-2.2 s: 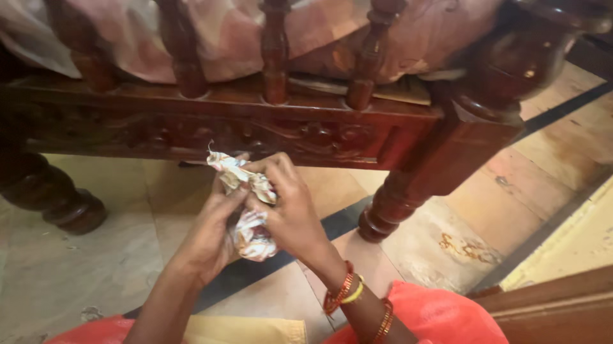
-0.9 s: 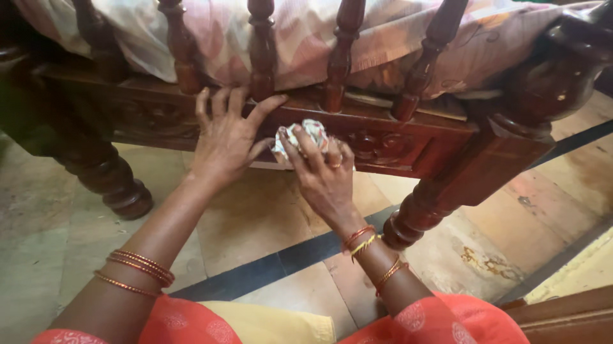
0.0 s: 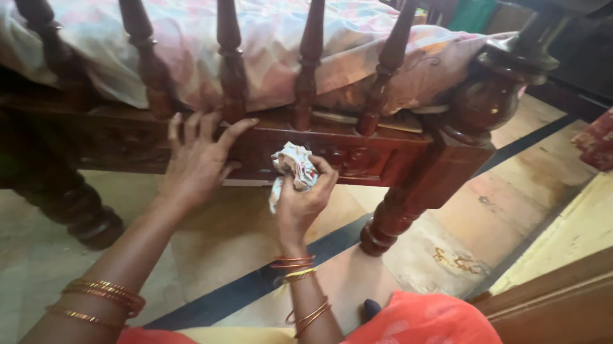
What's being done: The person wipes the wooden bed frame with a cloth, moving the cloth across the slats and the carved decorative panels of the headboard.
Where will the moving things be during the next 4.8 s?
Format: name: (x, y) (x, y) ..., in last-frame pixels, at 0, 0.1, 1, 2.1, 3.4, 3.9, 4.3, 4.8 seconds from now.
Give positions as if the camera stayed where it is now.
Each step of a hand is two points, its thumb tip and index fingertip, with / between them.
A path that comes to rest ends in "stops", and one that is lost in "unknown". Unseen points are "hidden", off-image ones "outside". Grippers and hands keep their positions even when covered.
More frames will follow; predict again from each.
white patterned cloth: (294, 169) (264, 170) (277, 174) (315, 182) (341, 176) (309, 170) (275, 170) (386, 161)
right hand: (288, 172)/(309, 161) (266, 179)/(273, 161) (274, 173)/(284, 166) (307, 185)/(329, 174) (338, 180)/(354, 165) (308, 177)/(319, 155) (275, 181)/(284, 158) (382, 163)/(401, 151)

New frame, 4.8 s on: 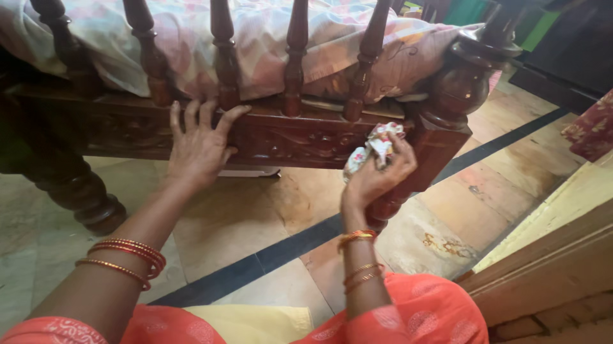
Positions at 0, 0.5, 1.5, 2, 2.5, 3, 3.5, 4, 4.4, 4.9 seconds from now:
white patterned cloth: (378, 146) (354, 162) (376, 146) (305, 142) (260, 142) (197, 127) (118, 135) (126, 132) (133, 130) (141, 127)
left hand: (236, 152)/(245, 105) (236, 152)/(247, 107) (236, 154)/(247, 109) (234, 153)/(245, 109) (230, 155)/(234, 103) (174, 140)/(184, 94) (89, 113)/(92, 104) (112, 85)/(99, 101) (109, 82)/(97, 102) (90, 91)/(99, 92)
right hand: (375, 149)/(392, 136) (346, 167)/(382, 145) (357, 153)/(373, 135) (287, 161)/(289, 139) (252, 164)/(251, 147) (201, 145)/(192, 118) (127, 155)/(114, 137) (112, 139)/(93, 128) (106, 135)/(81, 117) (169, 160)/(137, 136)

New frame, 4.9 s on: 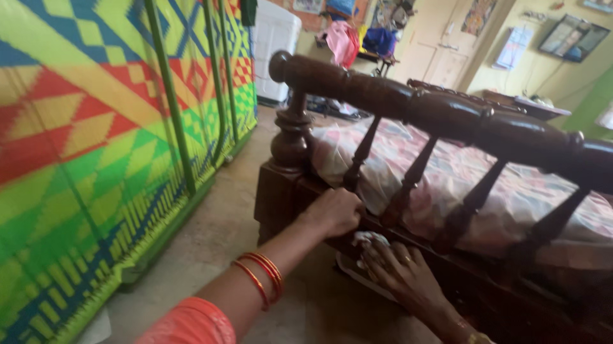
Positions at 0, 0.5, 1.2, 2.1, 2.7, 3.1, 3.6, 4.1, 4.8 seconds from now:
white patterned cloth: (369, 242) (357, 236) (310, 213) (290, 196) (289, 192) (296, 170) (292, 172) (294, 184) (329, 197)
left hand: (356, 213)/(356, 212) (353, 227)/(362, 221) (297, 200)/(300, 196) (300, 165)/(267, 135) (299, 164)/(267, 136) (298, 149)/(261, 135) (299, 145)/(264, 134) (299, 148)/(277, 133) (302, 149)/(280, 132)
right hand: (376, 272)/(365, 247) (358, 266)/(345, 250) (314, 240)/(311, 223) (279, 224)/(284, 211) (296, 211)/(289, 195) (302, 175)/(317, 157) (302, 176)/(305, 172) (302, 187)/(303, 182) (304, 198)/(309, 189)

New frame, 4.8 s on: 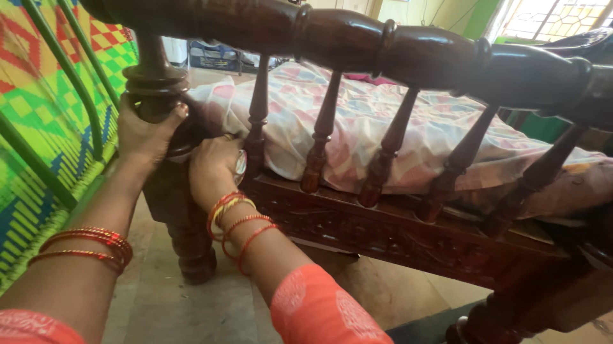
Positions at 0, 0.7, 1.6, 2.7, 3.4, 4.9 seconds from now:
white patterned cloth: (239, 164) (241, 180) (303, 184) (297, 186) (332, 180) (342, 199)
left hand: (185, 109)/(150, 91) (183, 114)/(132, 102) (268, 191)/(265, 168) (262, 179)/(258, 176) (330, 206)/(338, 179) (340, 229)/(354, 201)
right hand: (205, 172)/(210, 159) (206, 175)/(210, 173) (271, 171)/(271, 171) (265, 174)/(265, 176) (334, 201)/(334, 188) (357, 230)/(353, 217)

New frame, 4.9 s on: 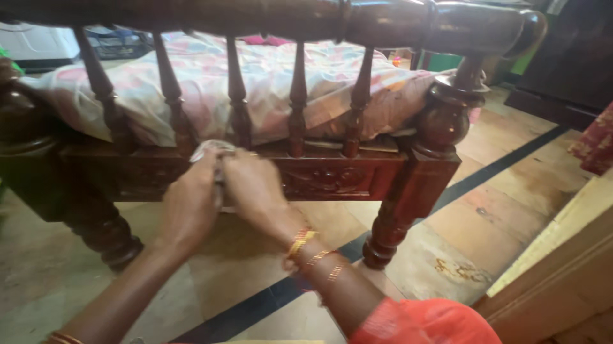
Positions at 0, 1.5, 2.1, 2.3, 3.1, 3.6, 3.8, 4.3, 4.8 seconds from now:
white patterned cloth: (213, 153) (337, 116) (327, 144) (330, 139) (385, 140) (362, 153) (362, 152) (387, 94) (379, 108)
left hand: (212, 180)/(221, 152) (323, 168)/(341, 129) (316, 173)/(322, 150) (318, 170)/(324, 147) (369, 181)/(382, 165) (358, 168)/(362, 161) (355, 164)/(358, 162) (380, 108)/(383, 83) (361, 119)/(361, 110)
right hand: (240, 180)/(235, 169) (330, 152)/(332, 129) (323, 162)/(323, 154) (327, 161)/(328, 152) (381, 175)/(384, 150) (371, 165)/(367, 141) (370, 159)/(365, 141) (384, 117)/(393, 73) (367, 125)/(373, 94)

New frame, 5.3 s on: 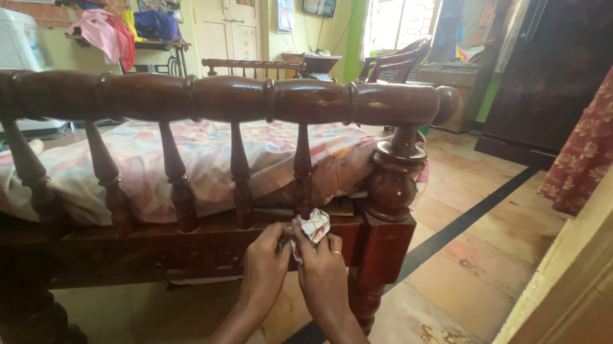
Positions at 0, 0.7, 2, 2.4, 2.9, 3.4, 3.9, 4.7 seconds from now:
white patterned cloth: (312, 227) (338, 75) (386, 70) (424, 93) (371, 65) (240, 76) (205, 51) (210, 40)
left hand: (289, 241)/(289, 229) (340, 117)/(331, 68) (312, 62)/(313, 76) (315, 77)/(305, 90) (307, 34)/(303, 43) (181, 15)/(195, 36) (202, 42)/(214, 70) (191, 21)/(199, 52)
right hand: (301, 252)/(295, 218) (338, 106)/(347, 58) (351, 52)/(368, 73) (417, 85)/(428, 63) (362, 70)/(375, 76) (141, 72)/(156, 76) (147, 98)/(136, 66) (186, 74)/(190, 72)

